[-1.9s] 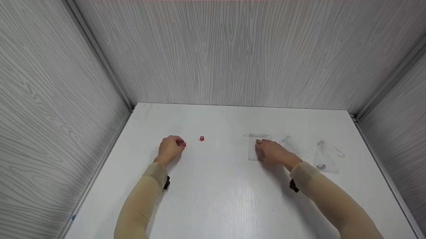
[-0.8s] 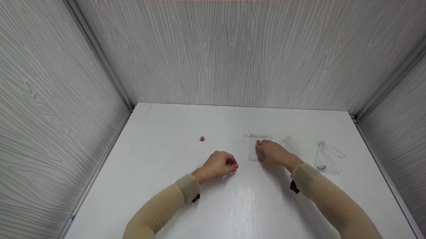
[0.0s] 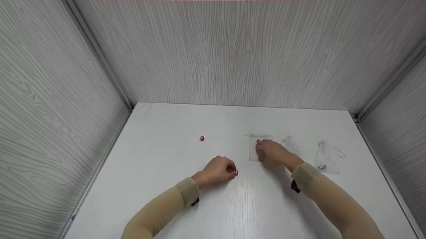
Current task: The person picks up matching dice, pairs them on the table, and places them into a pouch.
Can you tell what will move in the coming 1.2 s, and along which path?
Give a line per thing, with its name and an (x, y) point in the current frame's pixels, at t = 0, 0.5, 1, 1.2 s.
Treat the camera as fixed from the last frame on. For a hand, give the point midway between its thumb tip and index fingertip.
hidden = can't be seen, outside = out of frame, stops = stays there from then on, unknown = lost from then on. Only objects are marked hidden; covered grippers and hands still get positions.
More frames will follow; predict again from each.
left hand: (233, 170) (223, 155) (207, 137) (201, 132)

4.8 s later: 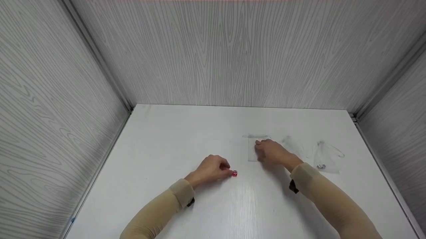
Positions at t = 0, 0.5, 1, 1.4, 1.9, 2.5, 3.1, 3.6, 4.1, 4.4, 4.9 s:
sheer white drawstring pouch: (258, 147) (256, 148) (253, 150) (249, 153) (251, 150) (250, 158) (255, 153) (258, 155) (261, 157) (262, 158) (266, 161)
left hand: (228, 168) (226, 157) (228, 147) (238, 137) (242, 135) (242, 139) (244, 141) (254, 144) (256, 146) (249, 150) (233, 158)
right hand: (255, 151) (258, 152) (254, 144) (250, 145) (246, 153) (260, 144) (264, 145) (260, 144) (262, 144) (266, 146) (269, 149)

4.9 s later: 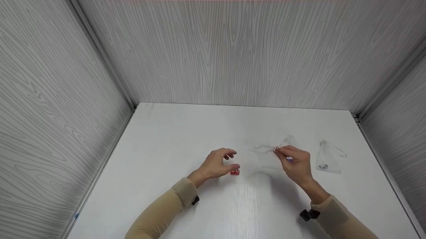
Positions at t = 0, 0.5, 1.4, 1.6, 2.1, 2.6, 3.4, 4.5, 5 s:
red die: (237, 173) (237, 173) (237, 173) (237, 173) (237, 173) (237, 173) (237, 173) (238, 172) (242, 160)
red die: (232, 173) (232, 173) (231, 170) (232, 164) (249, 149) (269, 173) (270, 171) stops
left hand: (235, 157) (230, 167) (230, 167) (231, 161) (247, 148) (258, 146) (242, 151) (235, 169) (239, 158)

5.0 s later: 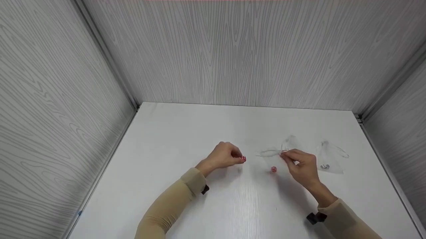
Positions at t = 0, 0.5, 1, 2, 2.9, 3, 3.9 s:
red die: (243, 159) (258, 150) (269, 164) (249, 160) (254, 166) (255, 165) (253, 161)
red die: (274, 169) (269, 168) (269, 168) (259, 162) (261, 172) (263, 170) (257, 161)
sheer white drawstring pouch: (272, 162) (268, 160) (269, 160) (258, 154) (260, 164) (261, 162) (256, 152)
left hand: (241, 157) (255, 144) (257, 141) (250, 143) (237, 151) (236, 150) (244, 153)
right hand: (277, 152) (273, 150) (273, 149) (267, 139) (283, 147) (281, 144) (262, 154)

